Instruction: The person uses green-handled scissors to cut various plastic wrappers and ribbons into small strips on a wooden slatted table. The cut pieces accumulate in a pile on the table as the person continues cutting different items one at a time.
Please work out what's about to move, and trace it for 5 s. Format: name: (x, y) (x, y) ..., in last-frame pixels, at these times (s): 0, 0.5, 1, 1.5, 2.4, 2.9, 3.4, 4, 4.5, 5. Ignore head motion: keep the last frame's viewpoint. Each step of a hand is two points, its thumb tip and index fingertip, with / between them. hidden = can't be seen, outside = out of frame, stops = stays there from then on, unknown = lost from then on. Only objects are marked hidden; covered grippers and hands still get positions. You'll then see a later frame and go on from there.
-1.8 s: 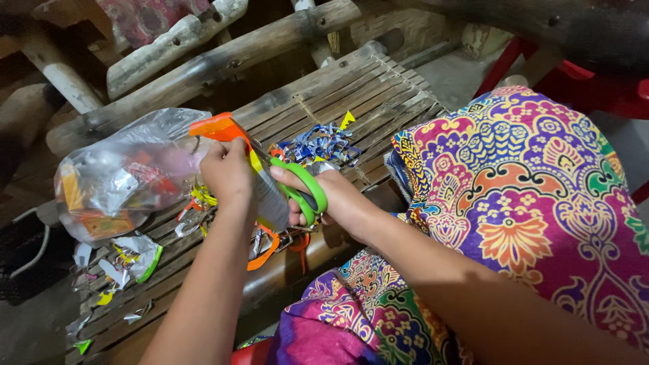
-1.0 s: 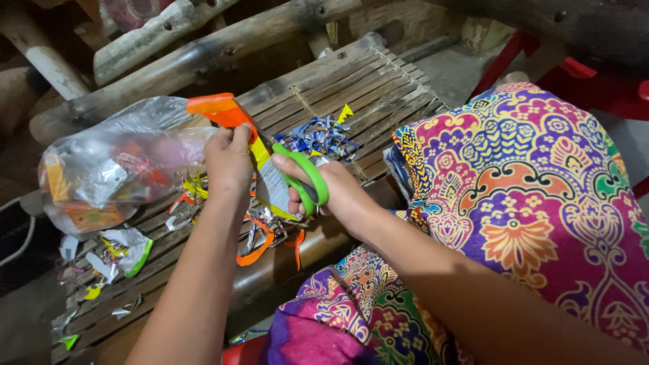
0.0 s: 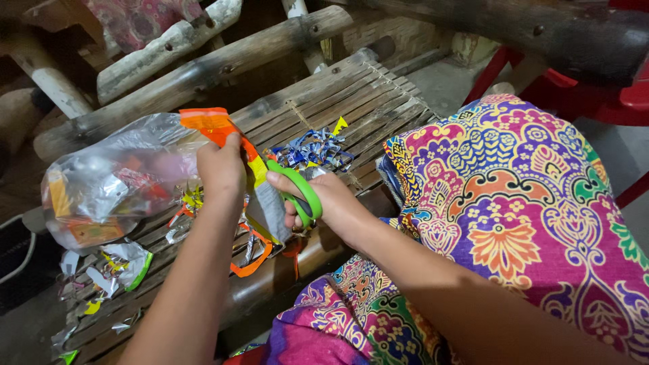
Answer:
green-handled scissors: (280, 175) (280, 173) (285, 165) (294, 159) (300, 150) (300, 157) (297, 158) (289, 159) (282, 159) (280, 160)
orange, yellow and white plastic wrapper: (227, 133) (231, 134) (247, 132) (259, 129) (256, 131) (262, 136) (249, 122) (237, 123) (227, 120) (223, 119)
left hand: (235, 135)/(244, 148) (240, 137)/(248, 151) (257, 138)/(265, 150) (270, 137)/(277, 152) (260, 148)/(268, 163) (234, 140)/(248, 152) (256, 115)/(274, 129) (251, 122)/(257, 132) (241, 126)/(242, 133) (240, 126)/(238, 131)
right hand: (272, 177)/(288, 211) (271, 178)/(286, 211) (280, 164)/(288, 198) (288, 155)/(295, 197) (290, 153)/(300, 192) (291, 163)/(302, 199) (287, 170)/(300, 201) (282, 163)/(290, 198) (276, 166)/(288, 198) (272, 169)/(290, 204)

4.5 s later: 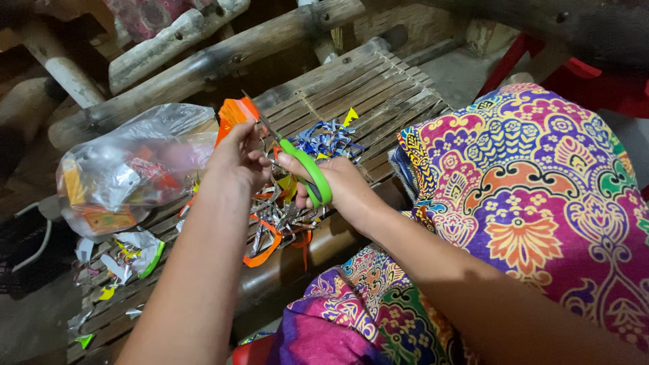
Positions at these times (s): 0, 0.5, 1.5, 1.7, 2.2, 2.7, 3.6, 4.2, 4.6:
green-handled scissors: (291, 152) (288, 153) (297, 150) (296, 148) (299, 153) (303, 158) (294, 160) stops
orange, yellow and white plastic wrapper: (235, 115) (231, 113) (249, 115) (251, 115) (258, 119) (260, 130) (241, 120) (225, 119) (248, 127)
left hand: (249, 120)/(251, 128) (248, 120)/(247, 125) (267, 115)/(267, 125) (270, 117)/(268, 128) (269, 126)/(268, 138) (266, 134)/(271, 140) (237, 124)/(242, 127) (222, 119)/(227, 119) (245, 137)/(246, 137)
right hand: (284, 159)/(297, 192) (281, 162)/(298, 197) (292, 153)/(301, 193) (291, 153)/(302, 193) (295, 156)/(301, 196) (297, 165)/(306, 194) (290, 164)/(302, 205) (288, 164)/(294, 192) (289, 163)/(298, 196)

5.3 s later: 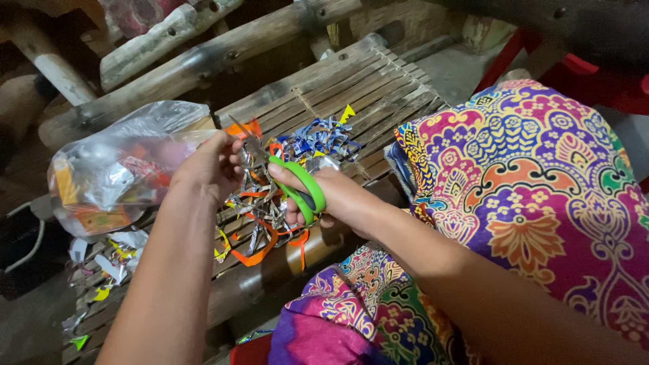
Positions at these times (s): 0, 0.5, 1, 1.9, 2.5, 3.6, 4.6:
orange, yellow and white plastic wrapper: (243, 130) (255, 125) (248, 131) (235, 140) (231, 150) (233, 149) (238, 154)
left hand: (234, 140)/(237, 139) (243, 141)/(239, 146) (238, 142)/(242, 145) (238, 149)/(243, 153) (226, 139)/(238, 151) (236, 140)/(245, 146) (238, 142)/(247, 143)
right hand: (276, 169)/(292, 216) (282, 158)/(289, 205) (280, 164)/(296, 201) (278, 165)/(285, 189) (273, 181)/(298, 214) (273, 173)/(285, 196) (275, 175)/(285, 194)

